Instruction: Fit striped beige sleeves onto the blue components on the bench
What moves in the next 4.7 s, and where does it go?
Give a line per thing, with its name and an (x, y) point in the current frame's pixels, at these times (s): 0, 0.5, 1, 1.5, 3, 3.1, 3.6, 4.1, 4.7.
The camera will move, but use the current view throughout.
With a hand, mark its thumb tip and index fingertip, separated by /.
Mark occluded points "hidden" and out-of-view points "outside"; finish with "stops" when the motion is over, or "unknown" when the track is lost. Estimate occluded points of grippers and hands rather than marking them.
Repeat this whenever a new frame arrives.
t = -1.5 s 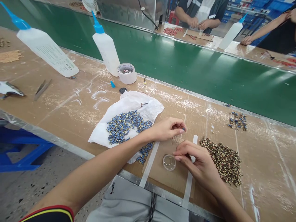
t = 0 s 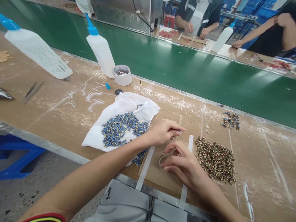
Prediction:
thin wooden toothpick: hidden hidden hidden (188, 142) (185, 139) (186, 139) (171, 165) (166, 160) (166, 160)
small blue component: (179, 132) (179, 131) (179, 135) (182, 141) (182, 140) (182, 141) (181, 142) (181, 136) (180, 134)
left hand: (180, 134)/(187, 132) (179, 134)/(181, 133) (181, 138)/(179, 136) (184, 145)/(182, 141) (183, 147)/(182, 144) (184, 147)/(182, 144) (180, 144)/(181, 144) (181, 138)/(180, 139) (181, 134)/(180, 135)
right hand: (167, 164)/(163, 169) (170, 164)/(167, 169) (171, 161)/(167, 166) (198, 141)/(196, 140) (191, 140)/(188, 140) (190, 140)/(187, 140) (180, 163)/(175, 165) (223, 136)/(219, 134) (216, 142)/(216, 145)

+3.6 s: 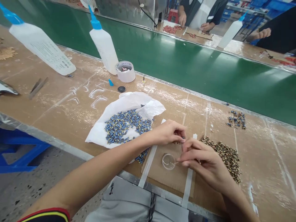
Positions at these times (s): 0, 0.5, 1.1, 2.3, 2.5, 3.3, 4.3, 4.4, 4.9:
thin wooden toothpick: (174, 163) (169, 158) stops
small blue component: (185, 140) (185, 134) (184, 132) (191, 133) (191, 131) (190, 133) (187, 137) (188, 137) (187, 131)
striped beige sleeve: hidden hidden (218, 140) (203, 129) (198, 131) (193, 132) (189, 137) (190, 137) (191, 131)
left hand: (183, 142)/(184, 142) (185, 136)/(184, 137) (185, 132)/(184, 132) (191, 135)/(193, 135) (190, 133)/(191, 135) (187, 131)/(184, 135) (183, 135)/(182, 140) (184, 135)/(183, 139) (184, 132)/(184, 136)
right hand: (184, 161)/(179, 163) (229, 135)/(225, 133) (220, 141)/(220, 144) (205, 131)/(204, 125) (198, 133)/(197, 130) (192, 136)/(193, 137) (189, 139)/(192, 145) (190, 139)/(191, 143) (191, 134)/(191, 133)

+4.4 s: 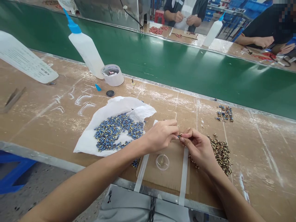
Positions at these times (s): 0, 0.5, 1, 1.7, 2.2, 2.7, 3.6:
left hand: (176, 134)/(175, 139) (176, 131)/(176, 135) (178, 133)/(175, 137) (175, 136)/(174, 141) (176, 135)/(173, 141) (186, 140)/(177, 150) (176, 138)/(173, 144)
right hand: (181, 138)/(183, 142) (182, 133)/(182, 132) (181, 133)/(180, 133) (181, 136)/(181, 140) (181, 135)/(180, 138) (188, 138)/(186, 138) (182, 136)/(183, 140)

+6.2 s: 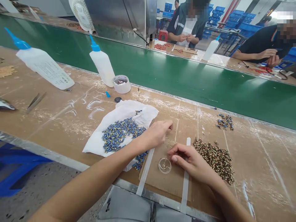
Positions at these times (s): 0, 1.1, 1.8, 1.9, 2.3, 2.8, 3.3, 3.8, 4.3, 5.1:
thin wooden toothpick: (165, 163) (167, 165) (194, 141) (193, 138) (187, 139) (185, 140) (185, 140) (181, 155) (167, 166) (167, 166)
small blue component: hidden (177, 137) (181, 143) stops
left hand: (168, 130)/(172, 132) (178, 138)/(179, 138) (182, 145)/(182, 143) (181, 145)/(182, 143) (181, 145)/(181, 144) (181, 145)/(181, 144) (180, 145)/(181, 144) (180, 145)/(181, 145) (181, 143)/(181, 143) (182, 143)/(181, 143)
right hand: (171, 157)/(170, 158) (169, 160)/(169, 167) (197, 137)/(196, 138) (198, 135)/(197, 136) (193, 137)/(192, 137) (191, 138)/(191, 138) (190, 139)/(189, 139) (187, 151)/(186, 152) (190, 148)/(185, 143) (203, 138)/(203, 139)

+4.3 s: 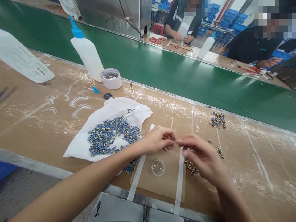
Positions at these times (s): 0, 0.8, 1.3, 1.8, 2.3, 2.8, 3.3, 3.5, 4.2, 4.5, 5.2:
small blue component: (174, 142) (175, 142) (177, 137) (177, 138) (176, 142) (174, 143) (176, 138) (176, 138) (175, 139) stops
striped beige sleeve: hidden (195, 138) (182, 134) (180, 136) (178, 140) (176, 142) (179, 136) (178, 136) (177, 139) (177, 139) (179, 141)
left hand: (175, 144)/(176, 144) (176, 143)/(175, 143) (176, 139)/(177, 140) (176, 138)/(175, 141) (173, 140)/(172, 143) (169, 142)/(171, 145) (174, 139)/(174, 141) (174, 139)/(173, 142) (172, 140)/(170, 147) (169, 142)/(170, 147) (180, 140)/(173, 153)
right hand: (184, 150)/(179, 144) (197, 137)/(197, 138) (183, 137)/(183, 136) (181, 140)/(181, 139) (178, 143)/(180, 146) (175, 143)/(178, 149) (179, 138)/(180, 139) (179, 139)/(179, 138) (177, 141)/(177, 144) (176, 142)/(176, 146) (179, 144)/(176, 143)

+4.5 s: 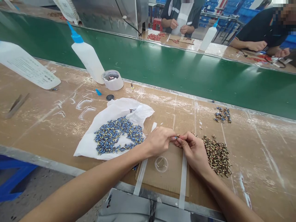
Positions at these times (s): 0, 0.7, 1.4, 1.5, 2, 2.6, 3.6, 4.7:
thin wooden toothpick: (163, 165) (163, 165) (163, 165) (163, 165) (163, 165) (163, 165) (162, 166) (183, 136)
small blue component: (177, 138) (177, 138) (225, 121) (225, 121) (223, 122) hidden hidden hidden
striped beige sleeve: (179, 136) (180, 138) (226, 119) (226, 120) (224, 120) hidden hidden hidden
small blue component: hidden hidden hidden hidden hidden (160, 132) (173, 131) (177, 139)
left hand: (171, 139)/(172, 144) (181, 137)/(175, 150) (139, 134)/(138, 135) (142, 132)/(139, 134) (146, 132)/(145, 136) (158, 130)/(160, 132) (174, 133)/(173, 133) (178, 143)/(178, 142)
right hand: (178, 139)/(178, 143) (180, 141)/(177, 140) (224, 118)/(229, 117) (225, 118)/(230, 118) (225, 120)/(226, 118) (170, 162)/(167, 156) (165, 158)/(161, 165) (189, 135)/(189, 133)

